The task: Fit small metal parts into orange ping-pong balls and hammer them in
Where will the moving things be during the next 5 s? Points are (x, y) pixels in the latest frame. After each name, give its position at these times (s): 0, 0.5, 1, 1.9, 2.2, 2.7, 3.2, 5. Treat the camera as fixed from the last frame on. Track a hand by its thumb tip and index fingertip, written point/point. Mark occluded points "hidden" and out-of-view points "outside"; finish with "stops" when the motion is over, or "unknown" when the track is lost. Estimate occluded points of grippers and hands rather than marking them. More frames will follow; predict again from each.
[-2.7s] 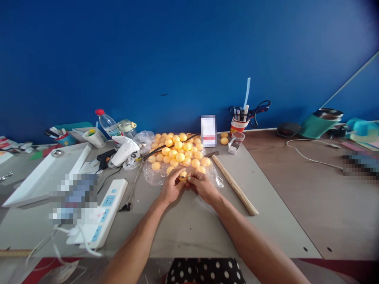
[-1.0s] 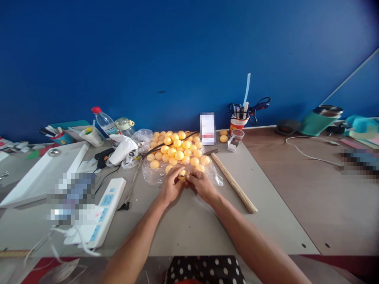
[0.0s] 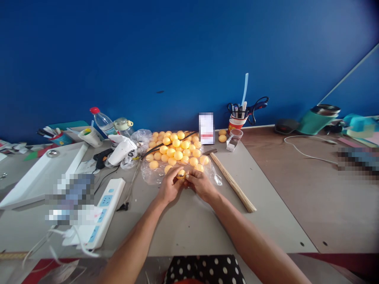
orange ping-pong ball: (181, 174) (181, 174) (182, 174) (182, 174) (182, 174) (182, 173) (178, 172) (172, 174)
wooden-handled hammer: (230, 180) (230, 180) (230, 180) (230, 180) (230, 180) (230, 180) (230, 180) (207, 184)
left hand: (183, 178)/(184, 168) (183, 178)/(185, 169) (182, 179)/(185, 169) (182, 179)/(185, 169) (183, 178)/(185, 169) (185, 178)/(184, 168) (180, 174)/(179, 167) (180, 174)/(176, 170)
right hand: (184, 176)/(187, 178) (184, 176)/(186, 178) (184, 176)/(187, 179) (185, 176)/(187, 177) (185, 175)/(188, 177) (185, 174)/(190, 176) (215, 156)/(214, 156) (194, 177)/(196, 183)

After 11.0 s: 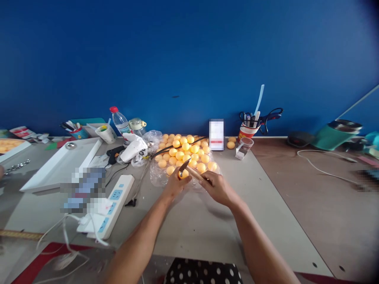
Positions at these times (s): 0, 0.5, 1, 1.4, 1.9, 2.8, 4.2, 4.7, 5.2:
orange ping-pong ball: (184, 174) (183, 174) (182, 174) (182, 174) (181, 173) (181, 176) (178, 174) (177, 174) (173, 173)
wooden-handled hammer: (216, 189) (215, 189) (215, 189) (216, 189) (230, 177) (237, 184) (237, 188) stops
left hand: (193, 175)/(188, 165) (192, 175)/(187, 166) (192, 176)/(187, 169) (191, 176)/(186, 170) (188, 177)/(185, 169) (189, 176)/(187, 176) (176, 165)/(181, 171) (176, 165)/(179, 170) (172, 163)/(175, 168)
right hand: (202, 180)/(204, 185) (201, 181)/(202, 186) (201, 182)/(202, 186) (201, 182)/(204, 187) (220, 165)/(219, 165) (227, 171)/(225, 169) (196, 177)/(190, 177) (194, 178)/(188, 176) (188, 184)/(180, 182)

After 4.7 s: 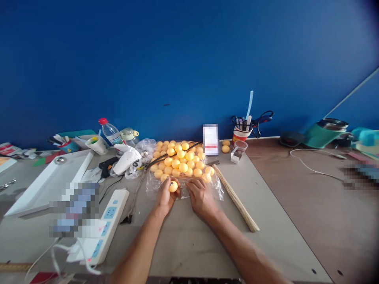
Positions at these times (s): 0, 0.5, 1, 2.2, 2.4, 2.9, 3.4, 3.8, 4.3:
orange ping-pong ball: (173, 186) (169, 185) (170, 186) (177, 183) (180, 184) (182, 185) (184, 185) stops
left hand: (172, 176)/(175, 181) (167, 175)/(171, 179) (168, 175)/(172, 180) (175, 179)/(178, 176) (177, 181)/(180, 176) (180, 182)/(183, 178) (183, 185)/(184, 177) (185, 186)/(185, 177) (187, 187)/(187, 178)
right hand: (190, 189)/(184, 186) (185, 195)/(177, 193) (183, 194)/(178, 194) (189, 189)/(190, 190) (188, 190)/(189, 192) (189, 188)/(191, 189) stops

